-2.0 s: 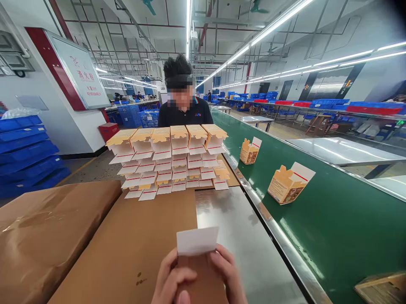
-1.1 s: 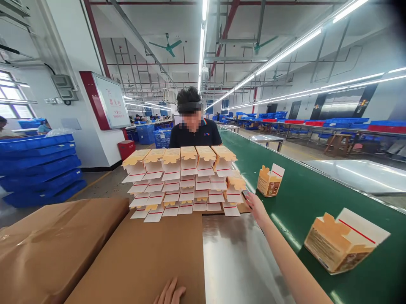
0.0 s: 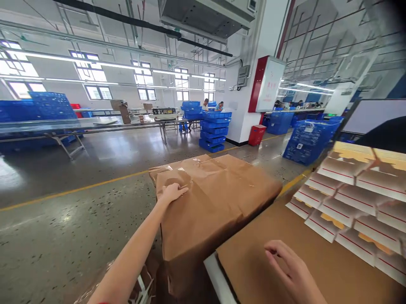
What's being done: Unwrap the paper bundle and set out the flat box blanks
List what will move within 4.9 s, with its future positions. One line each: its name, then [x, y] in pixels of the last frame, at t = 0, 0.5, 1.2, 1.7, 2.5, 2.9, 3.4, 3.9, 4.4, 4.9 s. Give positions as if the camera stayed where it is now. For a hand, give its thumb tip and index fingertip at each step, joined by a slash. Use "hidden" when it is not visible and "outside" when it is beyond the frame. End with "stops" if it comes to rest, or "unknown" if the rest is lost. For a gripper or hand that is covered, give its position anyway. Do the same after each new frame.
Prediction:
large brown paper wrapper: [213, 198] [210, 195] [205, 198] [205, 197] [203, 200] [205, 200] [201, 200] [197, 198] [206, 193] [211, 189]
torn brown paper scrap: hidden hidden hidden hidden hidden hidden hidden [202, 259] [258, 246] [264, 223]
left hand: [186, 188]/[180, 189] [190, 189]/[187, 192] [180, 205]/[181, 205] [177, 213]/[169, 213] [137, 263]/[150, 242] [158, 248]/[162, 243] [163, 270]/[175, 245] [177, 283]/[176, 284] [180, 273]/[180, 273] [226, 231]/[229, 211]
right hand: [267, 250]/[264, 255] [195, 205]/[197, 194] [197, 205]/[198, 195] [198, 204]/[199, 195] [159, 251]/[168, 234] [171, 254]/[176, 252] [181, 256]/[181, 264] [183, 280]/[188, 300] [272, 249]/[286, 263] [228, 223]/[233, 212]

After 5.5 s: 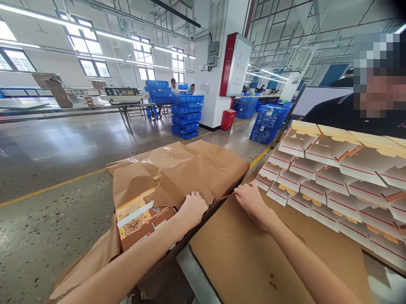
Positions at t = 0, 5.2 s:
large brown paper wrapper: [184, 179] [184, 147]
left hand: [202, 212]/[199, 204] [159, 141]/[155, 134]
right hand: [232, 198]/[235, 197] [194, 146]/[195, 146]

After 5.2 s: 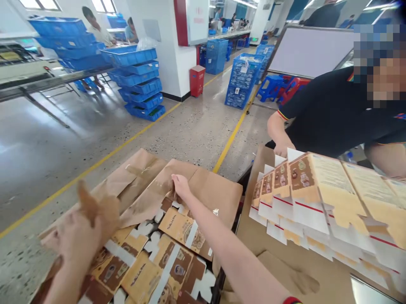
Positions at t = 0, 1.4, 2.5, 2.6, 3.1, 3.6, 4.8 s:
large brown paper wrapper: [152, 198] [149, 187] [162, 189] [162, 189] [172, 183] [176, 179] [178, 177]
left hand: [104, 216]/[89, 205] [119, 189]/[114, 189] [209, 239]/[202, 223] [208, 238]/[201, 223] [237, 210]/[237, 199] [233, 207]/[234, 198] [220, 207]/[230, 198]
right hand: [166, 182]/[168, 179] [172, 194]/[173, 191] [226, 237]/[228, 233] [236, 245]/[238, 243] [241, 230]/[245, 224] [235, 225]/[237, 222] [234, 222]/[236, 219]

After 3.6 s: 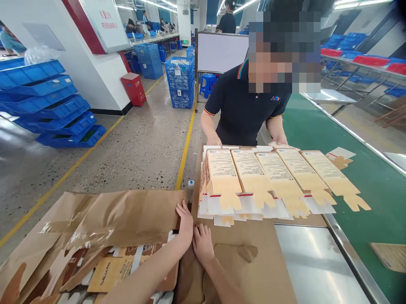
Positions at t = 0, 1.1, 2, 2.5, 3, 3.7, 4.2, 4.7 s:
large brown paper wrapper: [111, 220] [110, 217] [111, 215] [108, 208] [105, 202] [101, 207] [95, 207] [69, 226]
left hand: [187, 216]/[187, 206] [172, 225]/[180, 210] [169, 202]/[164, 202] unknown
right hand: [192, 234]/[193, 229] [189, 232]/[191, 228] [189, 233]/[191, 227] [190, 234]/[191, 228] [190, 231]/[190, 228] [152, 219]/[155, 204] stops

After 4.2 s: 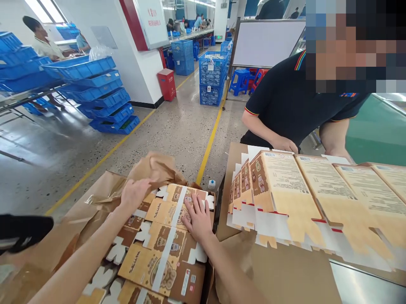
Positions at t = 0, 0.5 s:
large brown paper wrapper: [130, 190] [108, 204]

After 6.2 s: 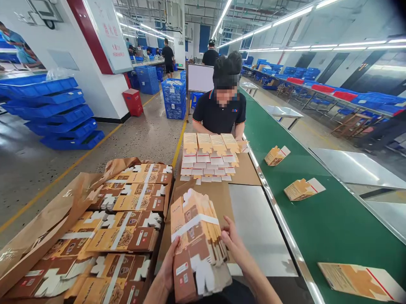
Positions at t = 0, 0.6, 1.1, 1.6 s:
banded stack of flat box blanks: [195, 236] [228, 233] stops
banded stack of flat box blanks: [113, 280] [113, 280] [104, 295] [108, 289]
left hand: [181, 235]/[192, 240] [142, 261]/[141, 258] [113, 292]/[113, 292] [108, 292]/[115, 288]
right hand: [218, 230]/[220, 219] [239, 233]/[239, 232] [135, 281]/[136, 267] [131, 293]/[134, 271]

